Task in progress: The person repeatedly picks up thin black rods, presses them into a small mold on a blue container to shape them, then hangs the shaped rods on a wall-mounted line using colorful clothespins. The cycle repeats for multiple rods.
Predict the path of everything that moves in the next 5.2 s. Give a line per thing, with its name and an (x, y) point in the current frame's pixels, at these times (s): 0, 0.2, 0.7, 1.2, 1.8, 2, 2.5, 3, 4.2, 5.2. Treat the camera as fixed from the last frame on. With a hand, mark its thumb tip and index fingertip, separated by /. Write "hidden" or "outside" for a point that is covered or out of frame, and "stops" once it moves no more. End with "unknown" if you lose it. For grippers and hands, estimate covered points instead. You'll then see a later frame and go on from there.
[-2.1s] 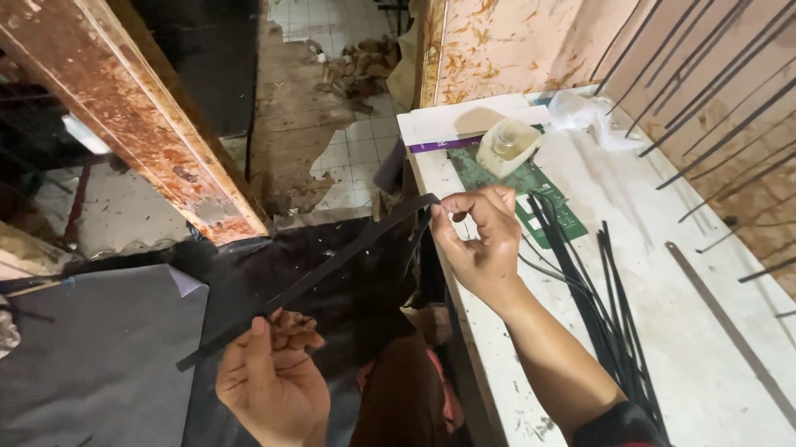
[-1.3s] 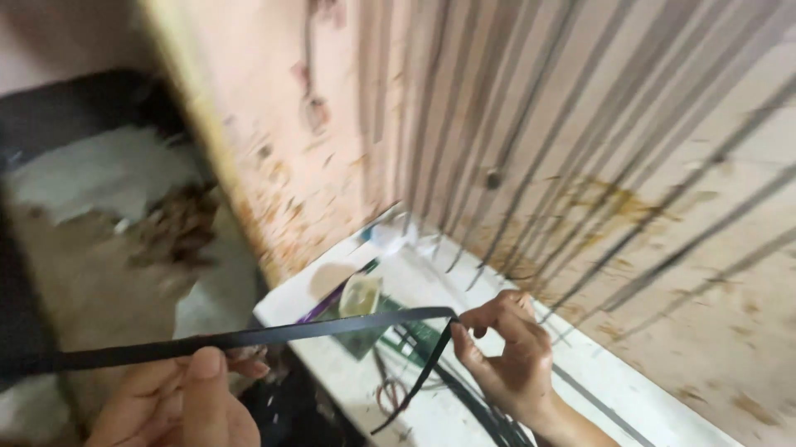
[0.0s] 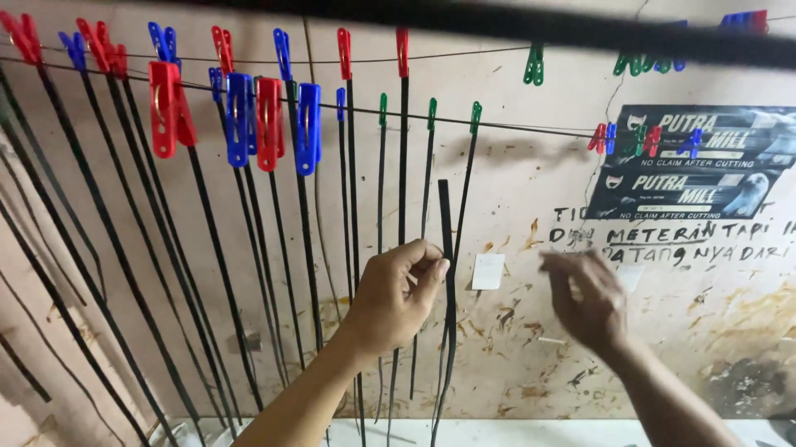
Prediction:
thin black strip: (450, 304) (462, 295) (461, 290) (458, 269) (459, 243) (459, 243) (460, 244) (453, 242) (435, 258) (387, 254)
green clothespin: (535, 65) (535, 65) (513, 58) (473, 46) (477, 57) (478, 59) (478, 59) (476, 54) (447, 54) hidden
left hand: (441, 268)/(445, 276) (453, 239)/(457, 247) (459, 209)/(466, 212) (462, 180)/(464, 184) (461, 156)/(460, 160) (462, 152)/(462, 156) (465, 149)/(464, 151) (457, 145)/(457, 148) (444, 207)/(443, 203) outside
right hand: (549, 264)/(539, 265) (538, 142)/(555, 114) (499, 83)/(505, 35) (459, 28)/(465, 31) (468, 26)/(467, 41) (470, 26)/(467, 43) (472, 28)/(469, 44) (467, 24)/(465, 36) (444, 38)/(444, 34) (391, 399)/(388, 387)

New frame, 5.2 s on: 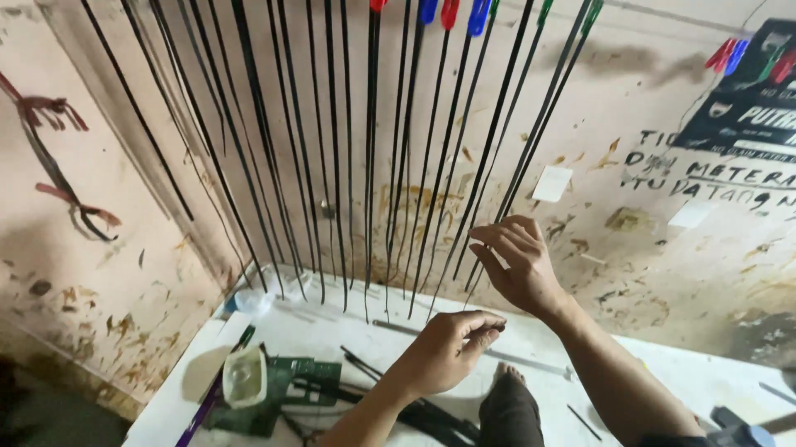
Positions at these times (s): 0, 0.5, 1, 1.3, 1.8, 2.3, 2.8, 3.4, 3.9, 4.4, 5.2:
left hand: (498, 333)/(506, 324) (454, 402)/(463, 404) (460, 434)/(466, 442) outside outside outside outside outside outside outside outside
right hand: (472, 247)/(471, 238) (496, 362)/(485, 358) (481, 412)/(484, 418) (476, 423)/(488, 436) outside outside outside outside outside outside outside

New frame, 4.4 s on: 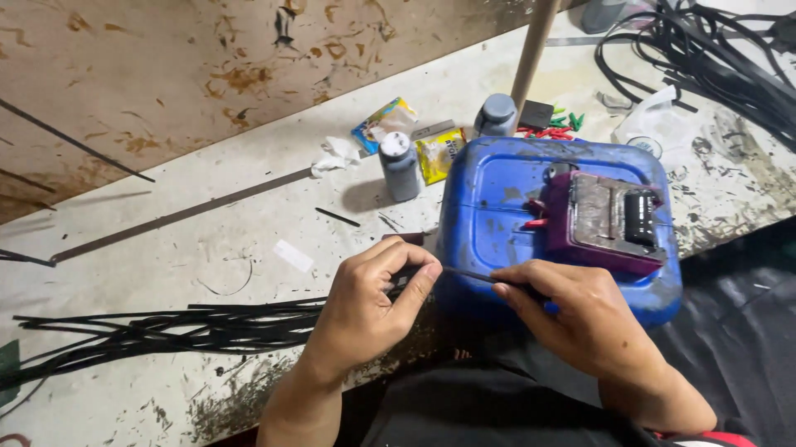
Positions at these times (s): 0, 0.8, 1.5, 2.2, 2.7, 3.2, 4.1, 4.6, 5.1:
thin black strip: (465, 273) (474, 241) (553, 220) (594, 203) (588, 204) (606, 214) (624, 217) (630, 220) (637, 221)
left hand: (436, 266)/(433, 273) (397, 226)/(394, 237) (529, 208)/(518, 217) (566, 204)/(571, 195) (560, 204)/(565, 197) (582, 214)/(583, 209) (598, 223)/(601, 225) stops
right hand: (499, 294)/(494, 284) (572, 273)/(571, 267) (597, 225)/(590, 225) (631, 212)/(617, 207) (626, 212)/(617, 209) (650, 221)/(640, 223) (657, 224)/(641, 221) (672, 227)/(654, 224) (685, 233)/(668, 226)

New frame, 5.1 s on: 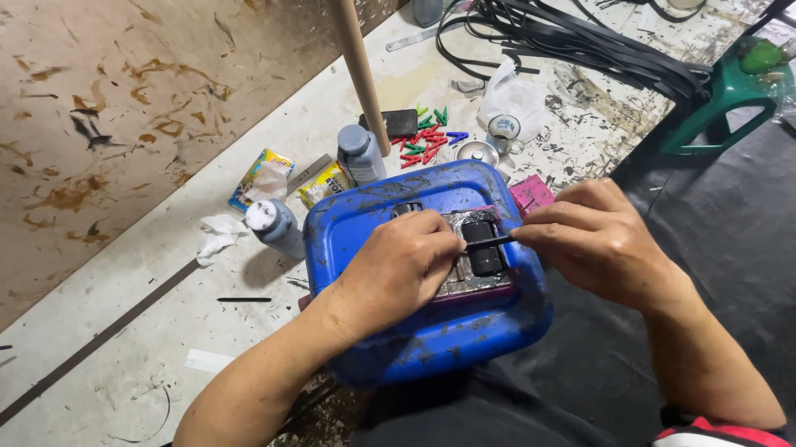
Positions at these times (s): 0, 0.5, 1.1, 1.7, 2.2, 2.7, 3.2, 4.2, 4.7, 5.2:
right hand: (529, 242)/(514, 238) (533, 241)/(517, 242) (504, 249)/(493, 247) (499, 248)/(486, 243) (499, 245)/(487, 243) (497, 243)/(487, 242) (494, 244)/(488, 242) (495, 244)/(498, 242) stops

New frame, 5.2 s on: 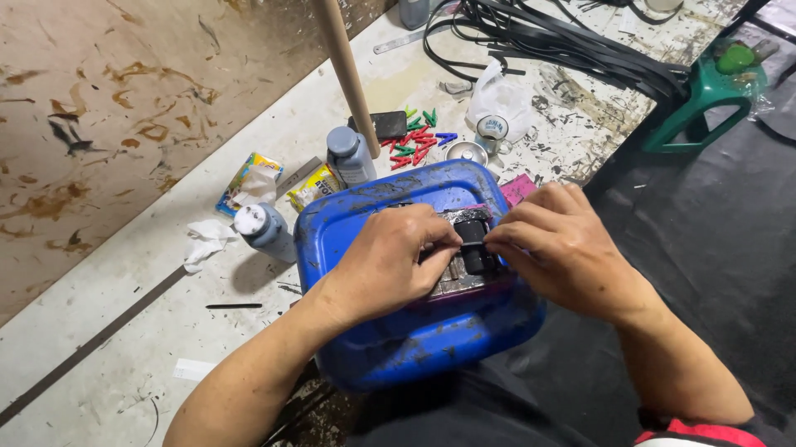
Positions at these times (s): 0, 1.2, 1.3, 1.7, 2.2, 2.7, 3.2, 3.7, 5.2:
right hand: (488, 245)/(489, 243) (494, 242)/(499, 241) (514, 244)/(519, 241) (502, 239)/(510, 240) (490, 241)/(496, 240) (493, 241)/(500, 242) (491, 242)/(499, 243) (493, 242)/(501, 243) (495, 243)/(497, 235)

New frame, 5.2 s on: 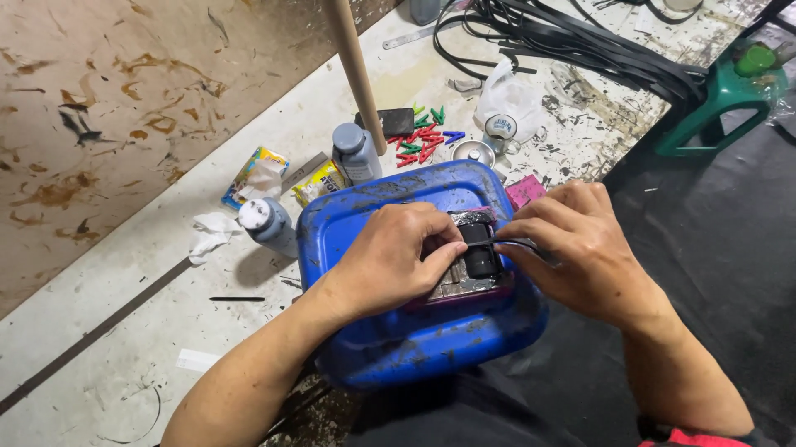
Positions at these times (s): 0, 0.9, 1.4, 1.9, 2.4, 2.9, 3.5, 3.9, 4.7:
thin black strip: (481, 243) (482, 242) (483, 242) (486, 242) (489, 245) (508, 243) (547, 243) (572, 328) outside
left hand: (462, 249)/(453, 250) (462, 249)/(455, 248) (461, 248)/(456, 247) (459, 248)/(454, 249) (458, 255)/(474, 247) (478, 247)/(496, 232) (517, 249)/(516, 226) (561, 338)/(545, 358) outside
right hand: (497, 246)/(500, 238) (505, 237)/(509, 242) (507, 237)/(512, 240) (511, 236)/(519, 241) (510, 235)/(517, 244) (540, 232)/(541, 241) (579, 236)/(590, 242) (571, 321)/(602, 328) outside

